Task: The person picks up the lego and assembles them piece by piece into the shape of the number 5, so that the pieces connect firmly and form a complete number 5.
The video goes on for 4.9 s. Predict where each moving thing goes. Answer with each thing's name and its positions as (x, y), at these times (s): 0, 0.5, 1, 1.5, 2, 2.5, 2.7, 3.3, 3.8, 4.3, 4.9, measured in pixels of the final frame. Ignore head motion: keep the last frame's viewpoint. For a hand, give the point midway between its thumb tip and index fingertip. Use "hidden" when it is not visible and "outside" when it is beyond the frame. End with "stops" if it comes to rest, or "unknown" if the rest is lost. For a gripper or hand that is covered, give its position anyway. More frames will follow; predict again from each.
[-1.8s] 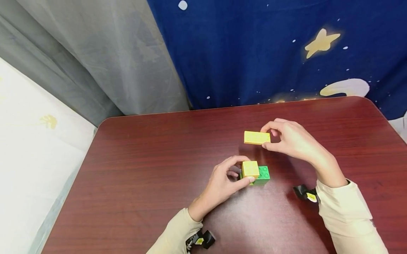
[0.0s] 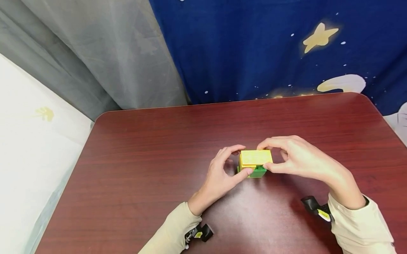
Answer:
right hand: (259, 160) (259, 160) (258, 160) (259, 161) (260, 161) (259, 161) (260, 161) (258, 161) (259, 162) (262, 162) (267, 169)

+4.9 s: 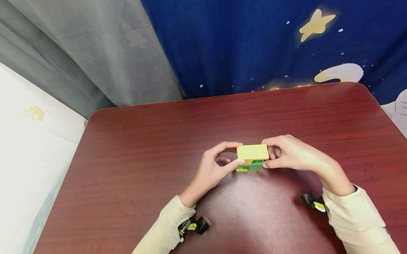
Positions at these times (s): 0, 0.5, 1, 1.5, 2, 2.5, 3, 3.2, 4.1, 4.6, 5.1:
left hand: (240, 154) (242, 155) (241, 155) (239, 150) (232, 147) (229, 146) (229, 147) (232, 148) (239, 158) (240, 159) (237, 155)
right hand: (264, 163) (264, 163) (258, 150) (247, 154) (249, 154) (248, 155) (248, 156) (248, 156) (249, 156) (252, 156) (251, 148)

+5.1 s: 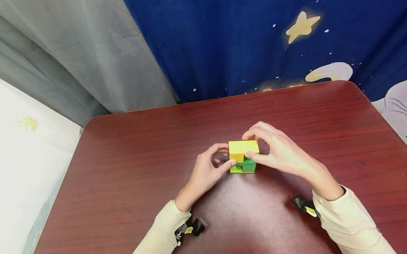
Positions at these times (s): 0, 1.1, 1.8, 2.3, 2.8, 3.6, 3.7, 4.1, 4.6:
right hand: (242, 149) (248, 144) (248, 142) (246, 143) (245, 145) (244, 147) stops

